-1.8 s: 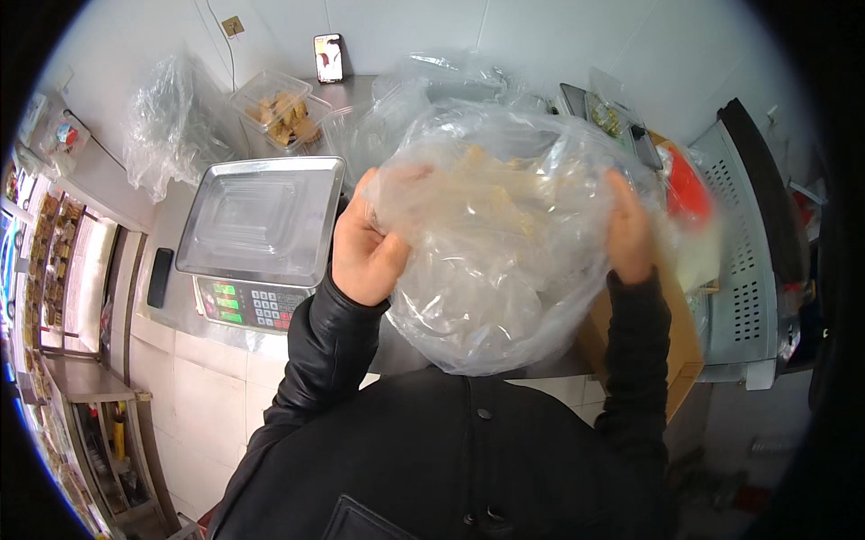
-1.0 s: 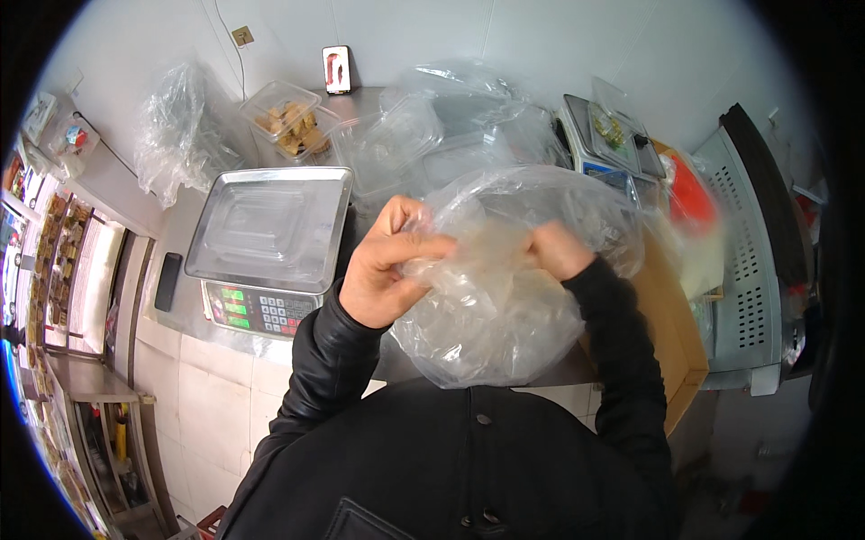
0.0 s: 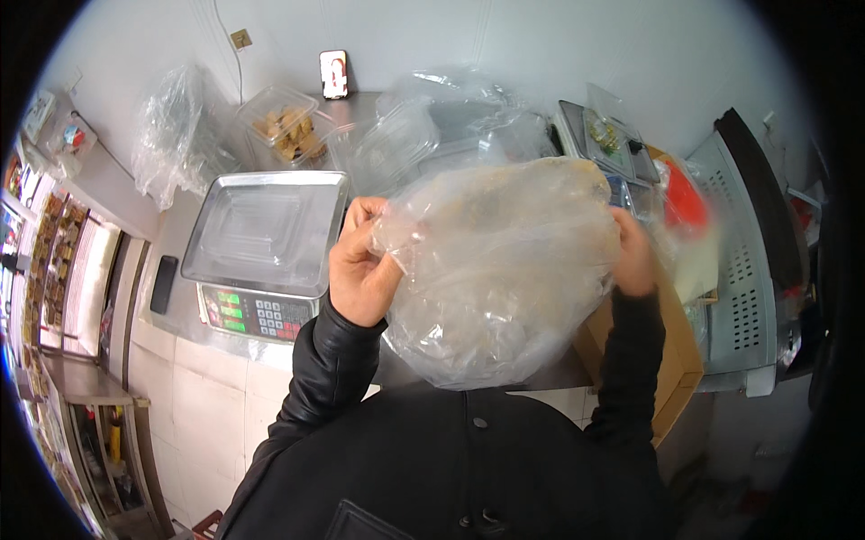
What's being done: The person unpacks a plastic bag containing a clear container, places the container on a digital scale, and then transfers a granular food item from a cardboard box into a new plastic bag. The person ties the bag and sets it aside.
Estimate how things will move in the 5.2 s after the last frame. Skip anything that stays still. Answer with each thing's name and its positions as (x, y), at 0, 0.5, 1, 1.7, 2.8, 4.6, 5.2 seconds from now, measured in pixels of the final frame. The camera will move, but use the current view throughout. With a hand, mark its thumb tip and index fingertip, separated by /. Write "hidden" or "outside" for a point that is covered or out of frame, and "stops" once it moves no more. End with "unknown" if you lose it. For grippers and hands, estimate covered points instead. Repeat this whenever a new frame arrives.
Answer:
large empty stained clear plastic bag: (497, 243) (495, 213) (478, 209) (471, 211) (471, 225) (506, 219) (573, 193)
left hand: (412, 245)/(418, 229) (403, 232)/(406, 219) (377, 211)/(384, 196) (332, 192)/(374, 189) (342, 197)/(374, 203) (399, 206)/(403, 244) (420, 220)/(418, 225)
right hand: (595, 234)/(600, 212) (563, 260)/(559, 243) (601, 235)/(588, 229) (567, 249)/(563, 245) (607, 206)/(623, 230) (559, 259)/(562, 234) (701, 188)/(706, 158)

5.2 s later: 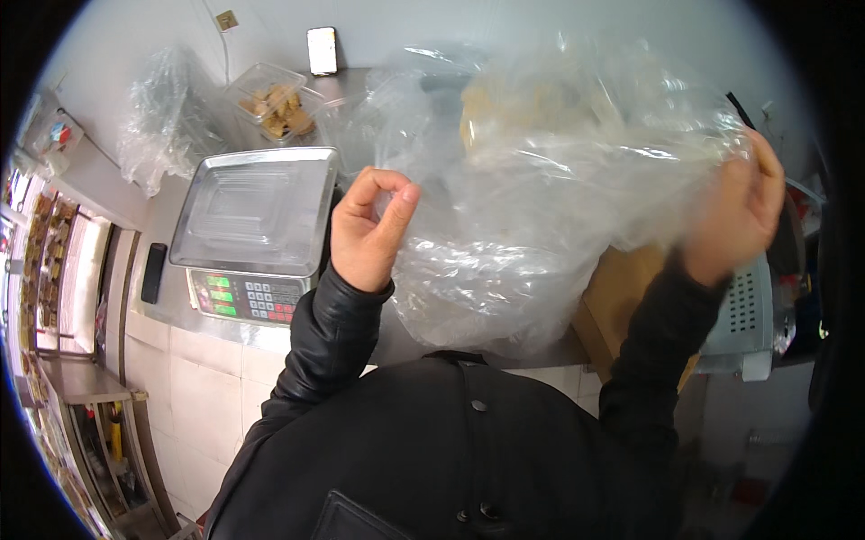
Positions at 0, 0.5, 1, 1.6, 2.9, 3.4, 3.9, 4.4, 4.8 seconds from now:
large empty stained clear plastic bag: (574, 162) (620, 184) (651, 219) (625, 275) (615, 251) (610, 253) (575, 281) (570, 289) (577, 271)
left hand: (413, 190)/(411, 195) (440, 246)/(456, 223) (458, 288)/(482, 244) (421, 310)/(443, 278) (484, 284)/(494, 264) (509, 274)/(515, 236) (537, 245)/(546, 208) (491, 198)/(497, 196) (502, 214)/(499, 194)
right hand: (707, 162)/(711, 133) (774, 149)/(778, 140) (769, 245)/(773, 240) (718, 300)/(722, 294) (717, 210)/(713, 182) (736, 199)/(730, 188) (573, 247)/(566, 221) (593, 244)/(584, 243) (616, 178)/(602, 170)

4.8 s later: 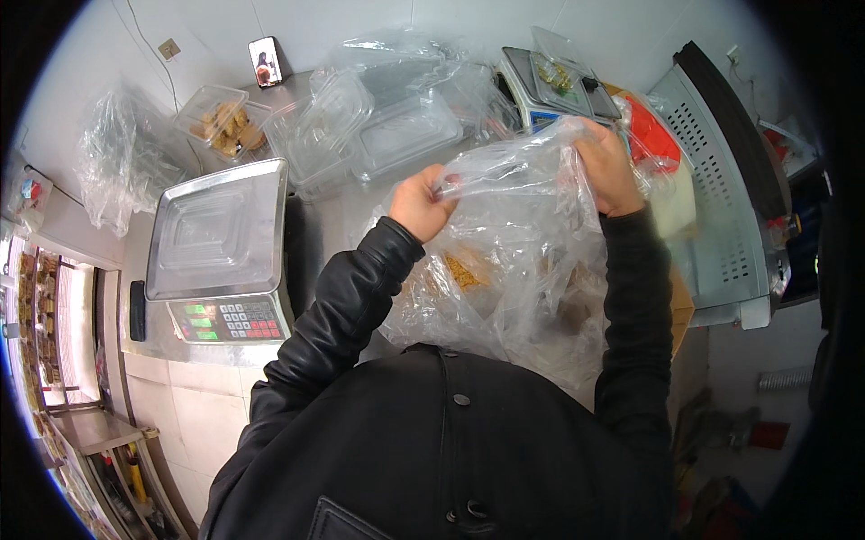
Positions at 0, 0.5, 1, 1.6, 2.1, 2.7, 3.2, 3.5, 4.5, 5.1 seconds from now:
large empty stained clear plastic bag: (547, 243) (557, 226) (622, 212) (653, 216) (584, 216) stops
clear plastic bag with yellow crumbs: (459, 273) (459, 273) (459, 273) (459, 273) (459, 273) (419, 253) (427, 194) (464, 217) (482, 193) (440, 204)
left hand: (457, 197)/(451, 176) (456, 207)/(463, 179) (402, 147)/(405, 134) (419, 249)/(420, 187) (383, 254)/(382, 245) (305, 204)/(327, 191) (168, 101)/(214, 91) (307, 224)/(334, 186) (446, 254)/(434, 187) (488, 212)/(505, 198)
right hand: (572, 140)/(554, 135) (602, 115)/(588, 102) (679, 130)/(675, 125) unknown

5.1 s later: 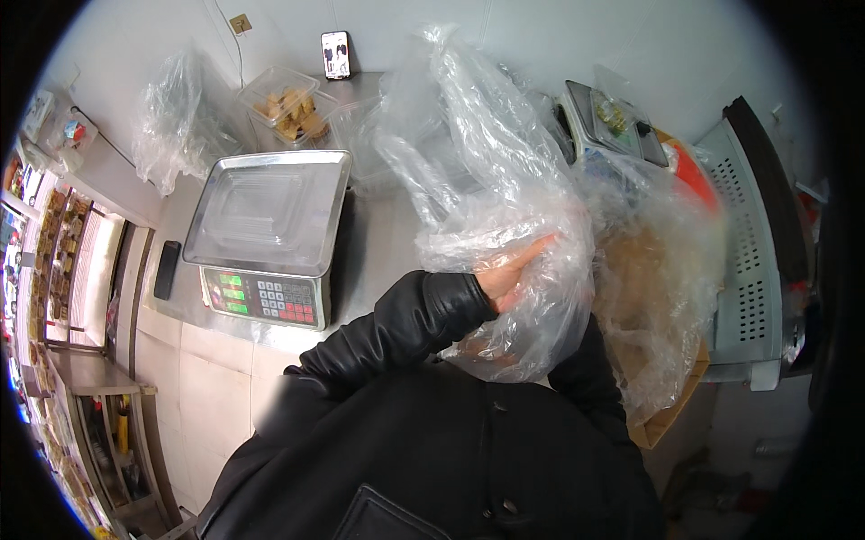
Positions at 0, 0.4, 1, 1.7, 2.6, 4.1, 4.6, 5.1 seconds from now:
clear plastic bag with yellow crumbs: (500, 223) (516, 219) (486, 224) (486, 234) (457, 236) (476, 233) (461, 261) (464, 266)
left hand: (544, 237)/(558, 228) (556, 256)/(567, 227) (558, 291)/(567, 272) (506, 219)/(521, 208) (480, 291)/(503, 273) (466, 318)/(472, 307) (418, 177)/(463, 147) (419, 204)/(448, 204)
right hand: (537, 237)/(518, 218) (572, 263)/(560, 244) (625, 210)/(602, 201) (524, 307)/(490, 307) (517, 299)/(509, 321) (576, 268)/(565, 287) (508, 289)/(493, 287) (527, 294)/(515, 301)

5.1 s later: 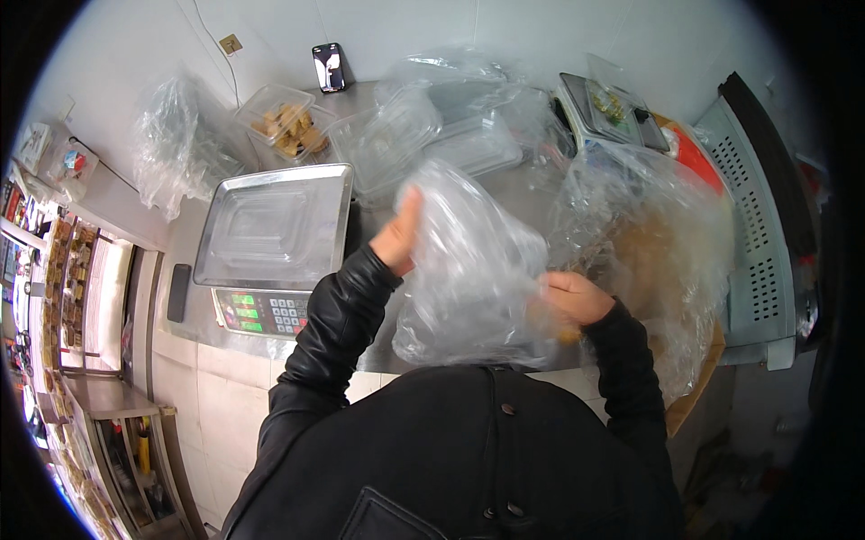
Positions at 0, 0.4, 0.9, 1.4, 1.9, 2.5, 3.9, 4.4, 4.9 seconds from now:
clear plastic bag with yellow crumbs: (473, 270) (494, 257) (480, 246) (479, 266) (434, 244) (436, 260) (431, 265) (476, 214) (492, 235)
left hand: (424, 212)/(453, 209) (489, 325)/(488, 323) (466, 213)/(465, 200) (520, 326)/(526, 318) (482, 300)/(511, 276) (498, 337)/(536, 311) (501, 348)/(507, 337) (517, 300)/(532, 240) (515, 298)/(520, 274)
right hand: (538, 293)/(527, 302) (599, 277)/(587, 292) (536, 305)/(519, 322) (545, 169)/(549, 203) (517, 327)/(506, 343) (519, 372)/(494, 373) (544, 300)/(534, 293) (513, 287)/(512, 293) (522, 289)/(522, 283)

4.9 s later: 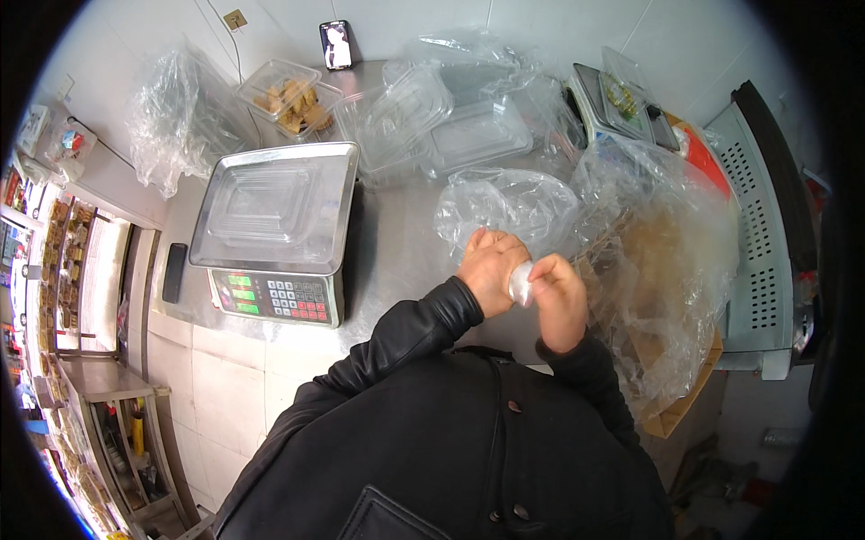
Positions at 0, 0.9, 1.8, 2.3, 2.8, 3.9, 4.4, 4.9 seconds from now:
large empty stained clear plastic bag: (654, 256) (654, 256) (644, 257) (655, 215) (557, 206) (669, 238) (663, 235) (654, 235)
clear plastic bag with yellow crumbs: (503, 223) (532, 255) (458, 245) (480, 205) stops
left hand: (522, 289)/(528, 264) (519, 306)/(520, 294) (476, 280)/(471, 267) (543, 280)/(558, 219) (367, 180)/(400, 153) (458, 248)/(485, 255) outside outside
right hand: (531, 281)/(532, 274) (500, 306)/(513, 306) (701, 304)/(699, 300) (630, 299)/(622, 286) (663, 262)/(685, 227) (772, 281)/(775, 274) (738, 239)/(751, 218) (726, 227)/(735, 197)

